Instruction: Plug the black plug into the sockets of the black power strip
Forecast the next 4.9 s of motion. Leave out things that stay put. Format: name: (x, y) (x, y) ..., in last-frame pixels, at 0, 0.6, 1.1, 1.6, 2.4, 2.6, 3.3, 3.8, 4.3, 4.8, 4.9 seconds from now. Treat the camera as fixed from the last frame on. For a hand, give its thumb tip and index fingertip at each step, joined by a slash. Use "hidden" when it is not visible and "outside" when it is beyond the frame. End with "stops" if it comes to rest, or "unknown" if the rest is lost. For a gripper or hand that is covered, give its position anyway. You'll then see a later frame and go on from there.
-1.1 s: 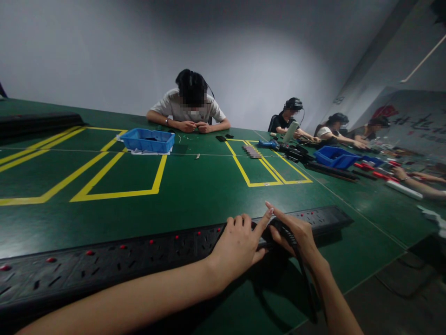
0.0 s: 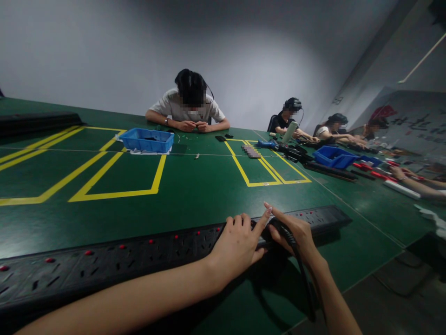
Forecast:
black plug with cord: (279, 227) (280, 227) (279, 226) (292, 218) (266, 228) stops
left hand: (264, 247)/(270, 209) (265, 247)/(270, 209) (266, 247)/(267, 216) (263, 248)/(263, 211) (252, 250)/(256, 213) stops
right hand: (273, 224)/(268, 204) (274, 224)/(269, 203) (285, 221)/(288, 214) (292, 211)/(294, 216) (260, 226)/(262, 225) (257, 232)/(258, 224) (257, 232)/(256, 204) stops

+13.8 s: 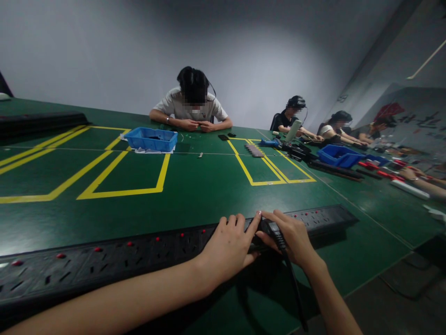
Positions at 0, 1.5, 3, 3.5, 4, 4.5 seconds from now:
black plug with cord: (270, 228) (271, 229) (269, 229) (270, 229) (271, 228) (360, 213)
right hand: (260, 232)/(259, 215) (260, 232)/(260, 217) (260, 232)/(261, 219) (260, 233)/(262, 220) (260, 233)/(262, 221) (361, 208)/(341, 202)

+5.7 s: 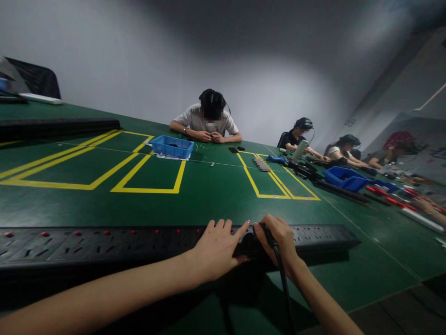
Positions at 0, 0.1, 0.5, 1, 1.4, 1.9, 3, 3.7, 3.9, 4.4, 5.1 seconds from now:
black plug with cord: (266, 234) (266, 232) (262, 232) (258, 239) (263, 237) (278, 239) stops
left hand: (248, 254)/(250, 221) (249, 257)/(250, 221) (245, 259)/(250, 221) (244, 258)/(252, 222) (256, 262)/(257, 224) (268, 260)/(270, 225) (267, 259)/(269, 224) stops
right hand: (258, 222)/(261, 231) (257, 223)/(262, 232) (256, 226)/(259, 232) (252, 233)/(255, 234) (259, 237)/(259, 231) (271, 240)/(272, 234) (271, 238)/(271, 232) (271, 238)/(271, 228) (271, 238)/(270, 227) (271, 238)/(265, 218) (271, 238)/(264, 217)

